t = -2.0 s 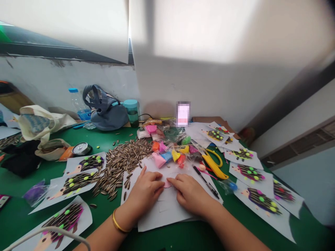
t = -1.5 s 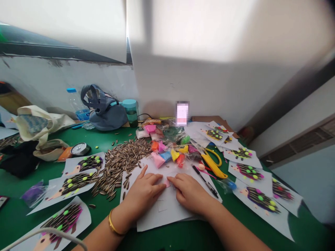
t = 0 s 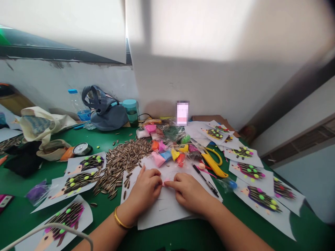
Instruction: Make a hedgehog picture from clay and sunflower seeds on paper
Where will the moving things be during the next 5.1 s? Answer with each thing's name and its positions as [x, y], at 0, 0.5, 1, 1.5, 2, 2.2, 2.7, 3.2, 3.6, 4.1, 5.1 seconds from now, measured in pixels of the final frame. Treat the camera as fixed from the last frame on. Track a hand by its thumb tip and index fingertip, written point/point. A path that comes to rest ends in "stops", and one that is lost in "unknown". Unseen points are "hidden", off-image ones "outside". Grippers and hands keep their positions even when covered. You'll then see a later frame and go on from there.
left hand: [159, 184]/[162, 186] [156, 185]/[159, 188] [157, 182]/[159, 185] [154, 183]/[160, 182] [156, 186]/[163, 187] [155, 185]/[162, 185] [154, 185]/[160, 186] [156, 187]/[161, 187] [155, 187]/[162, 188] [154, 183]/[162, 181] [153, 176]/[156, 172]
right hand: [179, 192]/[164, 184] [178, 191]/[164, 184] [176, 193]/[162, 186] [173, 195]/[160, 186] [175, 193]/[164, 183] [176, 194]/[162, 186] [175, 194]/[160, 185] [176, 192]/[164, 183] [176, 190]/[164, 182] [177, 188]/[166, 183] [202, 164]/[201, 165]

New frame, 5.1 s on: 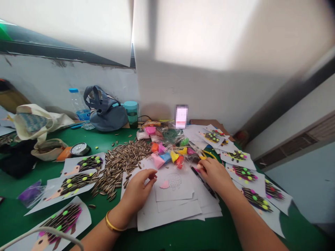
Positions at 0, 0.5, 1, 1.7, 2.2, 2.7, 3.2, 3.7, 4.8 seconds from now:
pink clay sculpting tool: [205, 173] [205, 173] hidden hidden hidden [203, 171] [181, 177] [177, 180] [177, 181]
left hand: [154, 177]/[157, 174] [151, 174]/[152, 173] [150, 175]/[154, 174] [153, 179]/[155, 180] [152, 179]/[156, 179] [161, 195]/[163, 178] [161, 199]/[165, 178] stops
right hand: [201, 166]/[200, 167] [166, 169]/[169, 164] [182, 155]/[183, 157] [202, 167]/[206, 172] [203, 170]/[203, 173] [207, 170]/[208, 175] [179, 176]/[173, 171] [175, 179]/[171, 179] [176, 180]/[171, 181]

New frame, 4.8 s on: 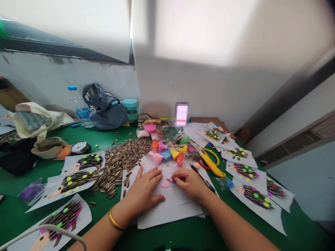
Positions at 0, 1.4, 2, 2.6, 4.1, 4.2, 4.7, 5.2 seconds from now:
pink clay sculpting tool: [177, 178] [180, 177] [176, 180] [173, 179] [179, 196] [178, 193] [176, 198] [174, 197]
left hand: [162, 198]/[165, 177] [155, 185]/[163, 178] [157, 190]/[165, 178] [156, 189]/[165, 169] [160, 194]/[169, 173] stops
right hand: [176, 178]/[171, 178] [173, 180]/[175, 180] [171, 180]/[169, 181] [169, 180]/[166, 180] [174, 193]/[174, 197] [175, 190]/[174, 195] [171, 193]/[172, 196] [170, 193]/[170, 195]

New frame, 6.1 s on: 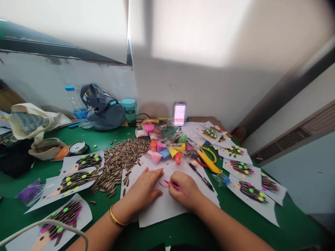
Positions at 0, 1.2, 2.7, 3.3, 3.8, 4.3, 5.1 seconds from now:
pink clay sculpting tool: [175, 187] [187, 174] [184, 185] [183, 187] [183, 188] [183, 187] [185, 194]
small paper with hedgehog outline: [169, 178] [179, 187] [175, 192] stops
flat pink clay piece: [164, 183] [164, 183] [170, 185] [171, 186] [171, 186] [171, 186] hidden
left hand: [158, 190]/[165, 171] [152, 191]/[166, 184] [164, 188]/[172, 183] [165, 190]/[171, 186] [165, 190]/[171, 186] [162, 189]/[171, 186] [165, 191]/[174, 187]
right hand: [171, 184]/[174, 188] [181, 173]/[182, 177] [180, 182]/[180, 185] [179, 184]/[179, 186] [179, 185]/[179, 187] [179, 184]/[179, 186] [181, 191]/[182, 194]

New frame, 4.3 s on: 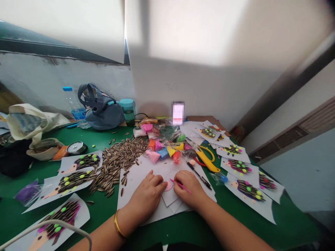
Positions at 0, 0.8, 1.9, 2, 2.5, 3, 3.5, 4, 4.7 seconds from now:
pink clay sculpting tool: [181, 186] [182, 193] [184, 189] [184, 189] [184, 189] [178, 194] [177, 196] [175, 193] [179, 190]
small paper with hedgehog outline: [171, 192] [171, 192] [173, 188] [173, 188] [171, 183] [170, 178] stops
left hand: [160, 188]/[169, 185] [162, 190]/[171, 187] [165, 194]/[173, 188] [165, 193]/[173, 187] [161, 189]/[171, 183] [159, 191]/[169, 174] stops
right hand: [177, 183]/[177, 186] [179, 190]/[179, 193] [180, 186]/[181, 189] [180, 186]/[181, 189] [180, 186]/[180, 189] [173, 194]/[171, 194] [173, 190]/[173, 194] [173, 189]/[173, 193] [177, 187]/[174, 189]

